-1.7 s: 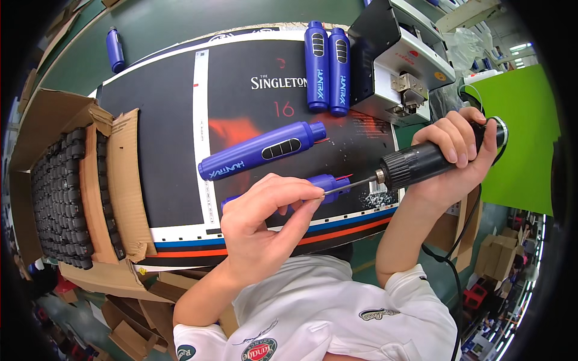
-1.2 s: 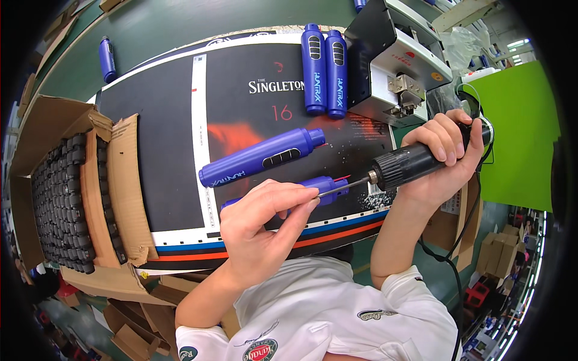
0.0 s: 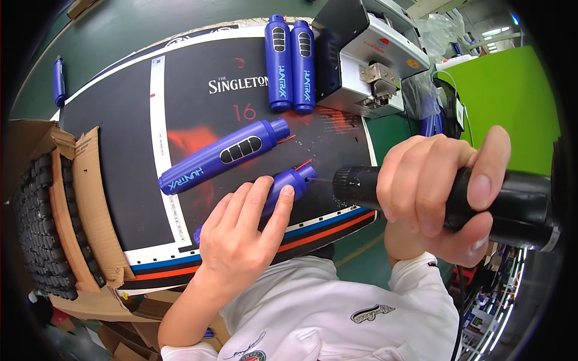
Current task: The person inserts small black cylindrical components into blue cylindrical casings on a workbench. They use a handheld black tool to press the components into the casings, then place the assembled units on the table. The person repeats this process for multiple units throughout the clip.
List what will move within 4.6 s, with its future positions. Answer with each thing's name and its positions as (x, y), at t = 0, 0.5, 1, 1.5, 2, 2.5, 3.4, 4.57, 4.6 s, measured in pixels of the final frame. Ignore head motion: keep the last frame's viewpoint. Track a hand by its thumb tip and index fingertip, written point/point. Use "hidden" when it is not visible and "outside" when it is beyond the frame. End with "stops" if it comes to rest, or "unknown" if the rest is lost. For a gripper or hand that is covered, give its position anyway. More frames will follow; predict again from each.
black electric screwdriver: (443, 199) (434, 224) (456, 182) (331, 213) (368, 195) (410, 190) (429, 200) (423, 194) (423, 194)
blue cylindrical casing: (260, 200) (257, 201) (254, 204) (223, 221) (268, 175) (325, 188) (329, 204) (327, 194) (328, 195)
small black cylindrical component: hidden hidden hidden hidden (40, 170) (154, 334) (174, 345) (186, 323) (188, 321)
left hand: (272, 215)/(287, 187) (271, 218)/(287, 189) (267, 211)/(275, 177) (224, 281)/(153, 203) (47, 184)/(38, 181) (192, 273)/(155, 229) (213, 271)/(185, 238) (219, 258)/(201, 225) (219, 258)/(201, 224)
right hand: (477, 247)/(478, 188) (416, 299)/(451, 232) (517, 176)/(509, 139) (329, 202)/(306, 175) (358, 190)/(354, 150) (410, 187)/(403, 146) (422, 209)/(423, 159) (407, 200)/(411, 156) (407, 200)/(412, 156)

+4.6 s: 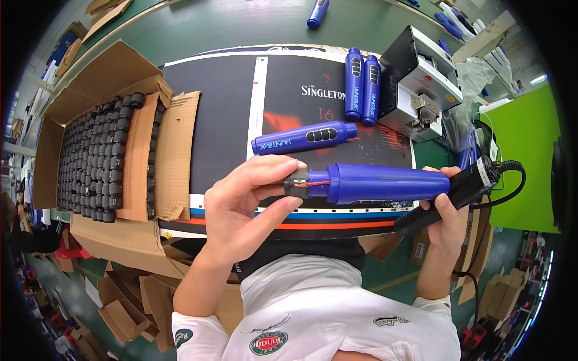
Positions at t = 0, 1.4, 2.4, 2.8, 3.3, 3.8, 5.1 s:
black electric screwdriver: (449, 197) (449, 204) (450, 205) (449, 200) (454, 204) (486, 204) (439, 145)
blue cylindrical casing: (377, 183) (374, 184) (374, 180) (380, 183) (381, 190) (402, 184) (325, 163)
small black cylindrical component: (295, 183) (278, 219) (275, 202) (273, 196) (288, 195) (305, 193) hidden
left hand: (290, 203)/(293, 165) (273, 225)/(291, 173) (304, 240)/(304, 183) (275, 212)/(265, 172) (291, 212)/(288, 169) (303, 203)/(309, 168) (338, 154)/(337, 139)
right hand: (436, 197)/(443, 167) (438, 206)/(446, 174) (432, 208)/(442, 175) (444, 199)/(446, 168) (446, 205)/(451, 169) (471, 198)/(480, 157) (396, 161)/(406, 121)

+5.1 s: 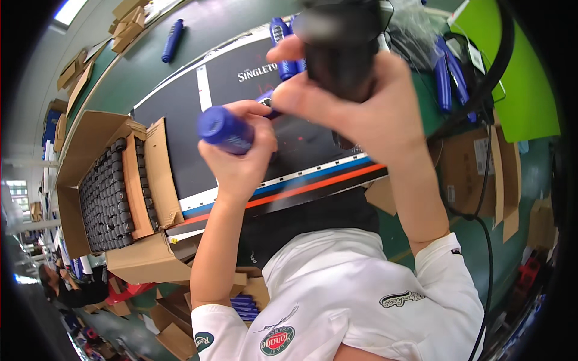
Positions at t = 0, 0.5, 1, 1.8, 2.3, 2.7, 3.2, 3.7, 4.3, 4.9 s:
black electric screwdriver: (341, 59) (419, 93) (398, 121) (401, 119) (430, 107) (454, 41) (402, 2) (411, 43) (346, 78) (317, 90)
blue cylindrical casing: (232, 133) (234, 134) (179, 21) (199, 30) stops
blue cylindrical casing: (172, 41) (172, 41) (163, 44) (154, 47) (277, 139) (281, 143) (281, 142) (274, 140) (268, 140) (265, 141)
small black cylindrical component: hidden (280, 154) (215, 42) (204, 5) stops
left hand: (264, 120)/(257, 107) (258, 117)/(256, 105) (204, 30)/(192, 18) (159, 51)/(150, 42) (278, 161)/(286, 121) (285, 160)/(282, 129) (291, 160)/(284, 131) (293, 159)/(288, 129) stops
right hand: (290, 99)/(290, 56) (402, 45)/(387, 32) (417, 95)/(397, 82) (420, 104)/(404, 93) (470, 97)/(442, 73) (511, 36)/outside outside outside (410, 90)/(366, 35) (321, 156)/(326, 86)

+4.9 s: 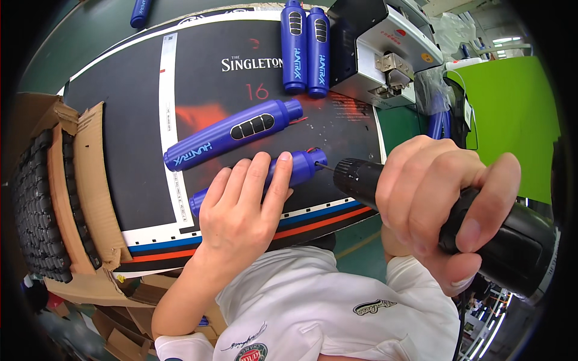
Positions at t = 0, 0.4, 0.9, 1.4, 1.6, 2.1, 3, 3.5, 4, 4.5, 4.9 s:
black electric screwdriver: (438, 208) (468, 167) (340, 199) (377, 186) (384, 184) (408, 184) (417, 187) (435, 195) (455, 201) (395, 139) (463, 173)
blue cylindrical casing: (260, 179) (255, 186) (240, 190) (289, 161) (301, 163) (325, 181) (332, 184) (345, 187) (338, 242) (301, 203) (279, 177)
small black cylindrical component: hidden hidden (13, 204) (35, 149) (90, 306) (192, 304) (215, 274) (225, 270) (252, 213) (268, 210) (296, 203)
left hand: (279, 189)/(286, 157) (272, 194)/(281, 153) (228, 248)/(176, 182) (53, 143)/(44, 119) (124, 256)/(97, 195) (210, 259)/(187, 222) (224, 244)/(219, 221) (229, 234)/(225, 203) (257, 193)/(255, 169) (307, 166)/(309, 140) (295, 164)/(299, 153)
right hand: (439, 307)/(471, 237) (524, 161)/(516, 124) (344, 187)/(326, 151) (368, 178)/(367, 140) (380, 181)/(376, 143) (399, 188)/(395, 149) (399, 192)/(404, 152) (417, 197)/(427, 156) (374, 227)/(414, 169) (315, 216)/(358, 122) (467, 133)/(451, 102)

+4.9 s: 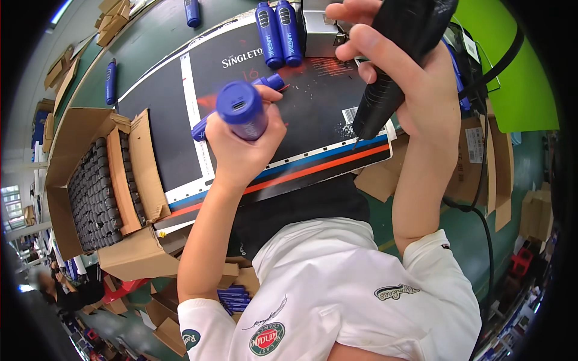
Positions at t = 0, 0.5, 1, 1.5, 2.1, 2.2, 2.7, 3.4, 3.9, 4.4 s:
black electric screwdriver: (402, 59) (406, 88) (395, 102) (397, 100) (435, 85) (447, 75) (441, 3) outside outside (358, 46)
blue cylindrical casing: (244, 113) (154, 82) (143, 60) (130, 66) (113, 74) stops
blue cylindrical casing: (191, 12) (191, 12) (191, 12) outside (265, 133) (268, 132) (269, 131) (269, 133) (268, 133) (269, 139)
small black cylindrical component: (210, 99) (190, 59) (131, 39) hidden hidden hidden hidden hidden hidden (106, 60)
left hand: (273, 111)/(273, 101) (178, 52)/(177, 36) (136, 57)/(144, 42) (172, 17)/(166, 16) (271, 149)/(274, 112) (275, 147)/(275, 111) (274, 144)/(270, 113) (276, 145)/(271, 114) (279, 142)/(274, 112) (280, 143)/(275, 109)
right hand: (351, 15)/(348, 8) (429, 59)/(407, 47) (422, 81)/(402, 74) (426, 84)/(404, 75) (482, 72)/(453, 44) (504, 69)/(472, 32) unknown

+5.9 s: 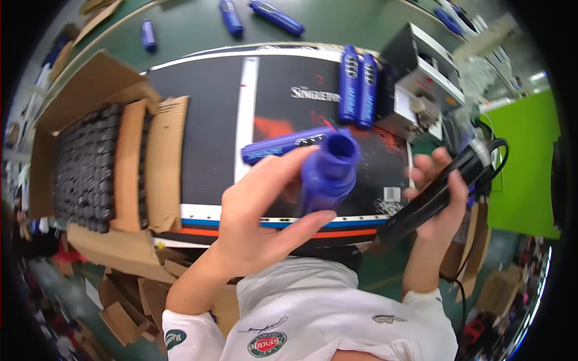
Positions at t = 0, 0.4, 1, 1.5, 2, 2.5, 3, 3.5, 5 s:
black electric screwdriver: (435, 192) (375, 213) (398, 199) (433, 206) (438, 210) (460, 201) (430, 162) (476, 214) (417, 188)
blue cylindrical casing: (327, 176) (328, 162) (343, 165) (365, 189) (368, 195) (375, 178) (315, 142) (281, 146) (248, 20)
blue cylindrical casing: (231, 17) (231, 17) (231, 17) (231, 17) (231, 17) (231, 17) (231, 17) (231, 17) (139, 51)
small black cylindrical component: hidden hidden (161, 212) (281, 196) (288, 202) (312, 192) (311, 190) (310, 189) outside
left hand: (318, 213)/(310, 157) (247, 212)/(217, 155) (163, 230)/(131, 193) (289, 223)/(283, 174) (286, 225)/(292, 189) (316, 207)/(319, 187) (362, 179)/(365, 165) (351, 170)/(356, 163) (157, 46)/(149, 49)
right hand: (462, 173)/(441, 145) (383, 196)/(373, 169) (396, 190)/(396, 160) (423, 202)/(428, 176) (424, 212)/(435, 181) (409, 201)/(437, 154) (376, 196)/(402, 145) (496, 194)/(494, 165) (436, 171)/(427, 160)

